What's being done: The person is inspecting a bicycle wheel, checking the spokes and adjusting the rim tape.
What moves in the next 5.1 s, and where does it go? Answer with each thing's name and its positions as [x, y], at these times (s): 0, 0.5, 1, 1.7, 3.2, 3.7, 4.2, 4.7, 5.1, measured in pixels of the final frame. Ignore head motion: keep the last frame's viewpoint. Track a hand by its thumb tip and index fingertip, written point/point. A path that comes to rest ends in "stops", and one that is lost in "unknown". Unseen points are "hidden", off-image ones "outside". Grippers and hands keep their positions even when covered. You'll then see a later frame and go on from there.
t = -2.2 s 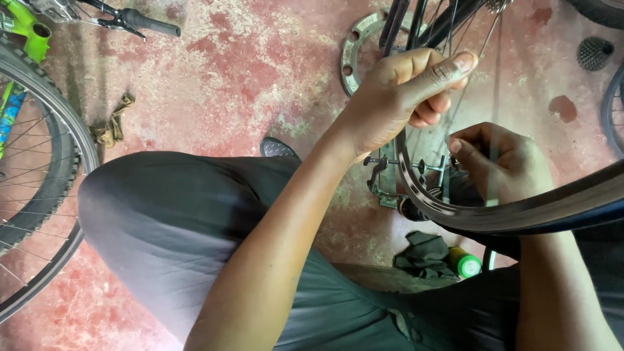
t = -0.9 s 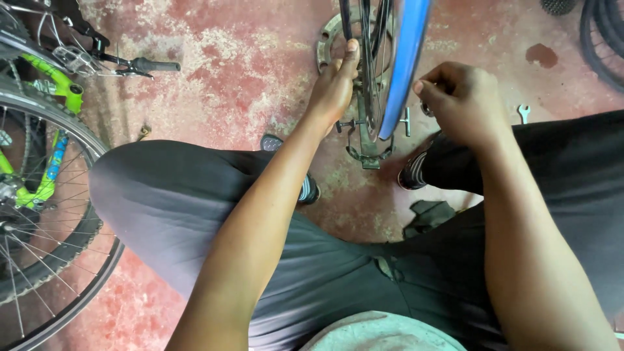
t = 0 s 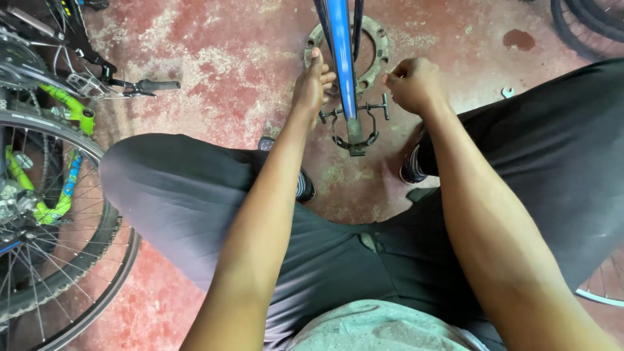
bicycle wheel with blue tire: [341, 54] [339, 49] [349, 40] [359, 32] [361, 42] [360, 46] [361, 45] [362, 39] [364, 39]
round metal spoke wrench: hidden hidden hidden [408, 109] [409, 113] [408, 118] stops
left hand: [315, 52]/[328, 68] [313, 42]/[345, 67] unknown
right hand: [391, 79]/[397, 84] [395, 84]/[400, 91] [398, 91]/[405, 97] [400, 95]/[402, 102] [402, 100]/[403, 104] [400, 105]/[402, 109] [397, 111]/[401, 114] stops

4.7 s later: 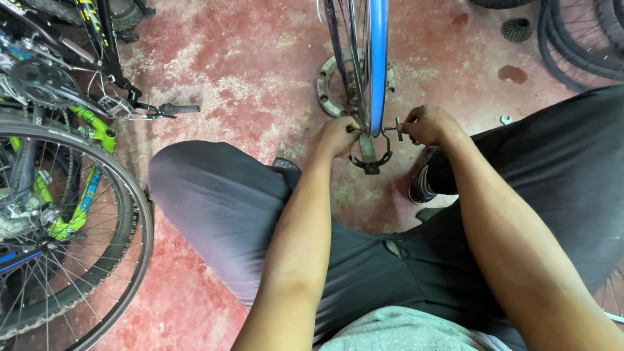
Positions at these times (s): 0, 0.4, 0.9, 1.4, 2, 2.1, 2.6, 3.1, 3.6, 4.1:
round metal spoke wrench: [414, 139] [414, 137] [414, 139] [412, 140] [411, 139] [411, 138] [410, 139] [413, 103] [385, 99] [382, 101]
left hand: [356, 130]/[359, 128] [353, 124]/[356, 125] [336, 125]/[333, 137] [328, 119]/[331, 112] [328, 114]/[335, 118] [325, 108]/[330, 109] [326, 106]/[327, 109] [308, 62]/[314, 66] [318, 57]/[325, 77] [324, 58]/[331, 81]
right hand: [404, 129]/[408, 132] [404, 129]/[407, 130] [401, 129]/[405, 129] [398, 131]/[408, 132] [396, 129]/[407, 132] [396, 128]/[408, 131] [396, 129]/[407, 132] [411, 94]/[408, 93] [388, 104]/[382, 89] [383, 111]/[380, 91]

